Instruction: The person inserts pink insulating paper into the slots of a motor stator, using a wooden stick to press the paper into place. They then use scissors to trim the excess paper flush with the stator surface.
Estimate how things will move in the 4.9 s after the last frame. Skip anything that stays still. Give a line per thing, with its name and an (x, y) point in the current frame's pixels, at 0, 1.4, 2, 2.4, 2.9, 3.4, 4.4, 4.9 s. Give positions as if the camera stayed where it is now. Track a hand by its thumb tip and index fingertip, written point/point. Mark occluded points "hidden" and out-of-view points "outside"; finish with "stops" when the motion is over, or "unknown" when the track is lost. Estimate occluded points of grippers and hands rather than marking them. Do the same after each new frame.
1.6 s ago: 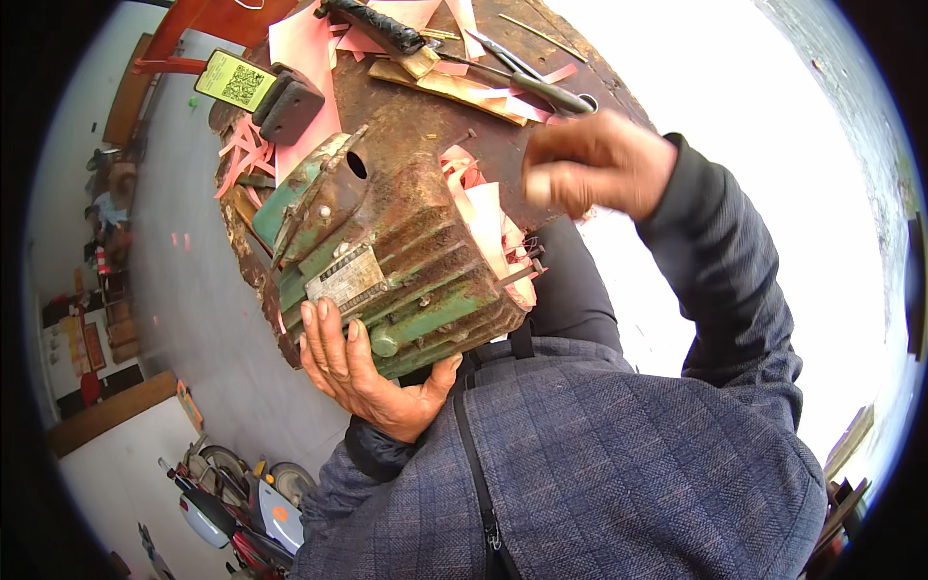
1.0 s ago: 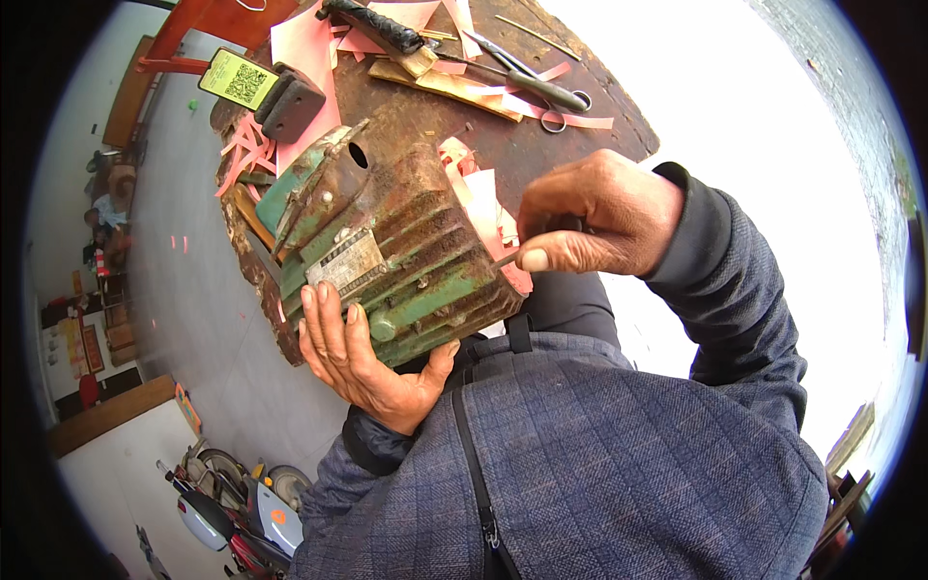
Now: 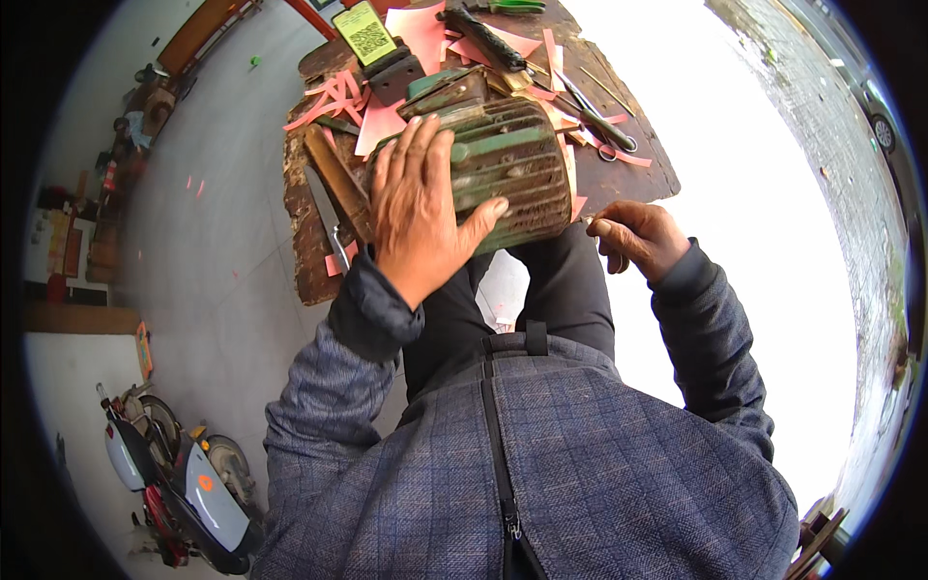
green motor stator with pink insulating paper: (478, 167) (464, 154) (460, 178) (394, 156) (384, 150) (413, 108) (418, 99) (400, 106)
left hand: (498, 201)/(448, 131) (389, 164)/(416, 167) (391, 175)/(413, 186) (336, 130)/(356, 150) (389, 115)/(394, 132) (487, 126)/(445, 122) (481, 139)/(439, 114) (422, 185)/(364, 106)
right hand: (597, 223)/(593, 232) (549, 151)/(547, 151) (517, 170)/(542, 184) (443, 144)/(481, 184) (445, 152)/(473, 187) (536, 148)/(547, 157) (535, 97)/(545, 62) (541, 83)/(550, 97)

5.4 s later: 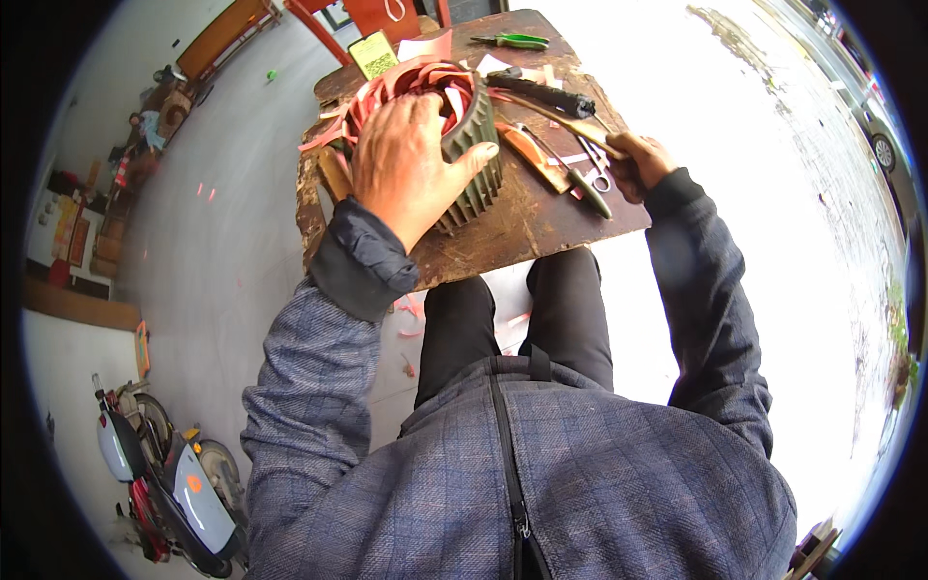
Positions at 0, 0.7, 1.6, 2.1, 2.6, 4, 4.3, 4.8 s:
green motor stator with pink insulating paper: (435, 142) (420, 115) (423, 110) (419, 117) (416, 117) (406, 121) stops
flat bamboo stick: (568, 123) (606, 63) (552, 15) outside outside outside outside (359, 13)
left hand: (478, 148)/(431, 108) (498, 144)/(460, 125) (479, 159)/(430, 86) (457, 166)/(429, 140) (458, 158)/(430, 146) (361, 120)/(344, 107) (369, 118)/(355, 105) (378, 124)/(366, 101)
right hand: (609, 136)/(614, 159) (649, 46)/(655, 32) (525, 4)/outside outside unknown

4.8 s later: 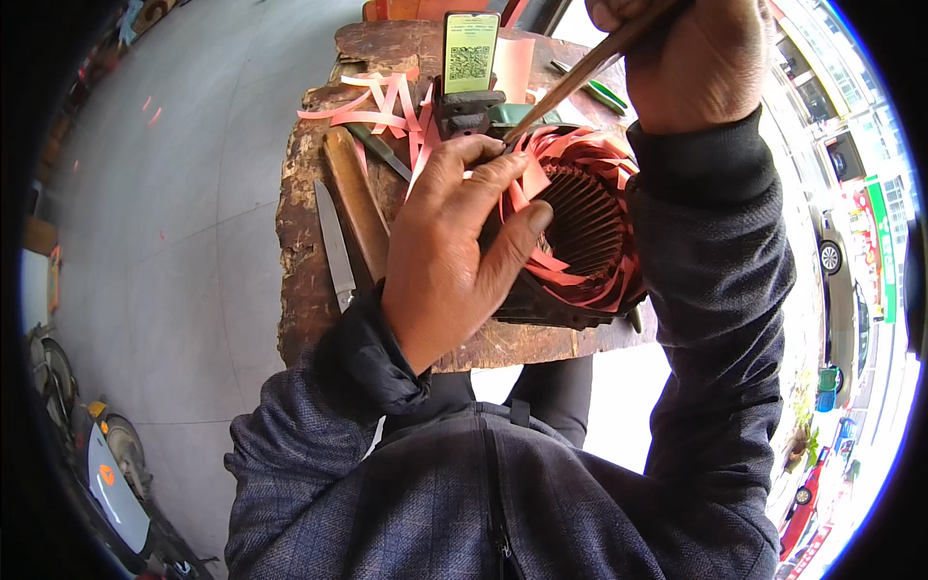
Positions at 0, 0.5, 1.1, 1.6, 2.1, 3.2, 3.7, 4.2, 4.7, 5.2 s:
flat bamboo stick: (624, 36) (610, 63) (512, 91) (546, 66) (661, 75) (543, 51) (585, 23) (570, 46) (532, 63) (651, 103)
left hand: (540, 211)/(524, 154) (567, 231)/(471, 132) (548, 198)/(517, 144) (534, 192)/(506, 131) (545, 186)/(517, 139) (570, 181)/(504, 112) (531, 161)/(507, 108) (555, 189)/(494, 119) (544, 197)/(488, 127) (541, 186)/(490, 110)

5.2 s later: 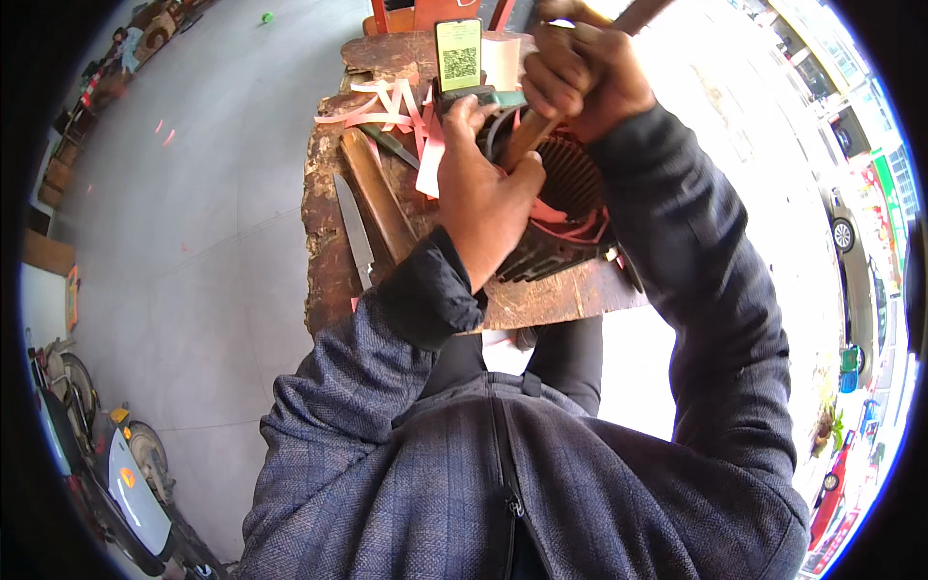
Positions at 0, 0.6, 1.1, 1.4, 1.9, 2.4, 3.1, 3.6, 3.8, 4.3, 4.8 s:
flat bamboo stick: (587, 65) (457, 31) (555, 27) (475, 31) (468, 20) (676, 82) (532, 19) (528, 47) (545, 52) (614, 50) (505, 43)
left hand: (522, 151)/(475, 95) (553, 156)/(507, 121) (523, 136)/(484, 96) (534, 129)/(499, 104) (522, 121)/(505, 95) (522, 119)/(503, 84) (545, 151)/(478, 97) (542, 142)/(499, 104) (519, 136)/(486, 94) (526, 136)/(491, 89) (529, 212)/(448, 147)
right hand: (554, 21)/(527, 4) (424, 61)/(430, 51) (478, 29)/(495, 33) (406, 7)/(427, 24) (410, 17)/(436, 27) (590, 61)/(586, 72) outside outside/(498, 15) (541, 30)/(535, 46) (548, 30)/(543, 43) (453, 25)/(461, 30)

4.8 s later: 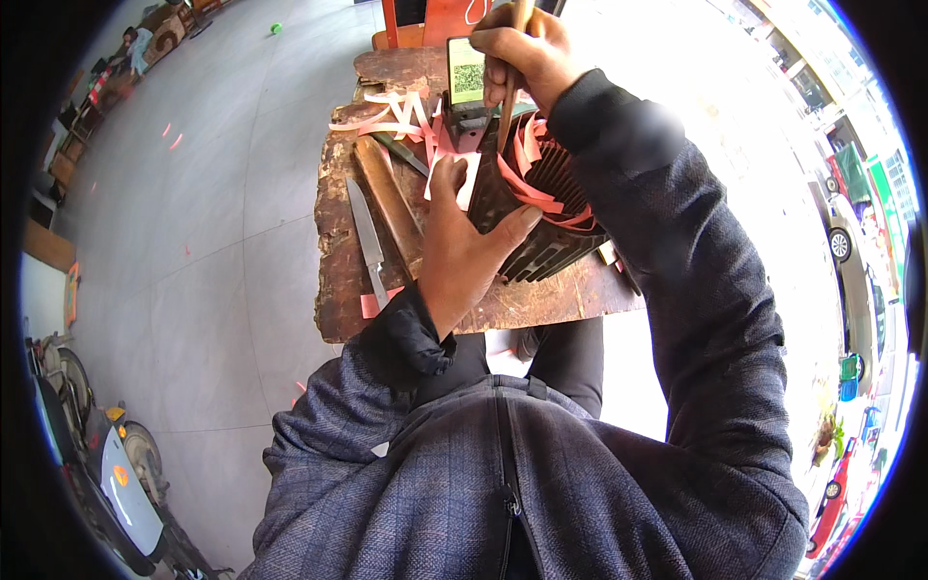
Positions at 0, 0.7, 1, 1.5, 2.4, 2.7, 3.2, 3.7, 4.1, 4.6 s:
flat bamboo stick: (515, 58) (589, 69) (599, 71) (450, 36) (612, 59) (665, 93) (540, 23) (564, 48) (669, 73) (592, 58)
left hand: (535, 210)/(461, 151) (535, 166)/(492, 114) (528, 173)/(495, 124) (558, 151)/(511, 112) (541, 135)/(526, 125) (547, 131)/(534, 120) (539, 143)/(519, 114) (559, 148)/(528, 139) (560, 141)/(547, 129) (556, 142)/(539, 120)
right hand: (470, 40)/(476, 45) (536, 65)/(532, 65) (545, 82)/(541, 87) (442, 99)/(460, 59) (539, 45)/(537, 60) (572, 95)/(565, 94) (492, 30)/(499, 50) (533, 16)/(537, 49) (639, 45)/(629, 65) (564, 6)/(557, 34)

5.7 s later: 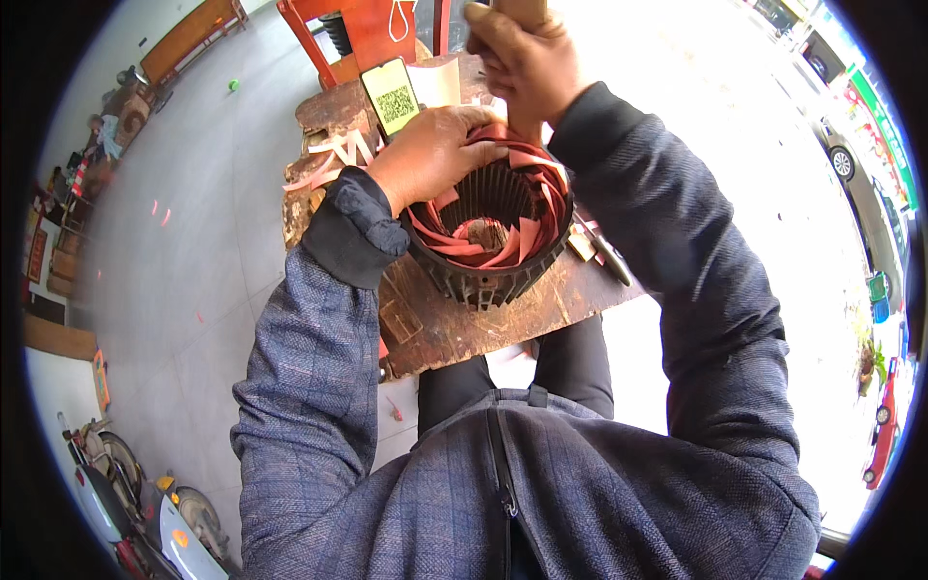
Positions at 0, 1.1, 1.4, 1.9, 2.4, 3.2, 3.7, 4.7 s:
green motor stator with pink insulating paper: (486, 215) (481, 210) (487, 218) (488, 217) (479, 241) (484, 224) (484, 220) (492, 222)
flat bamboo stick: (522, 36) (543, 57) (592, 98) (590, 100) (469, 40) (650, 114) (659, 113) (696, 182)
left hand: (503, 150)/(496, 132) (496, 163)/(501, 121) (527, 171)/(542, 148) (522, 163)/(532, 144) (524, 165)/(536, 143) (521, 160)/(538, 153) (515, 154)/(533, 153) (537, 162)/(542, 157)
right hand: (466, 6)/(473, 48) (483, 37)/(488, 46) (591, 24)/(592, 53) (584, 12)/(582, 37) (458, 64)/(479, 56) (579, 142)/(552, 118) (640, 74)/(652, 117) (688, 185)/(658, 210)

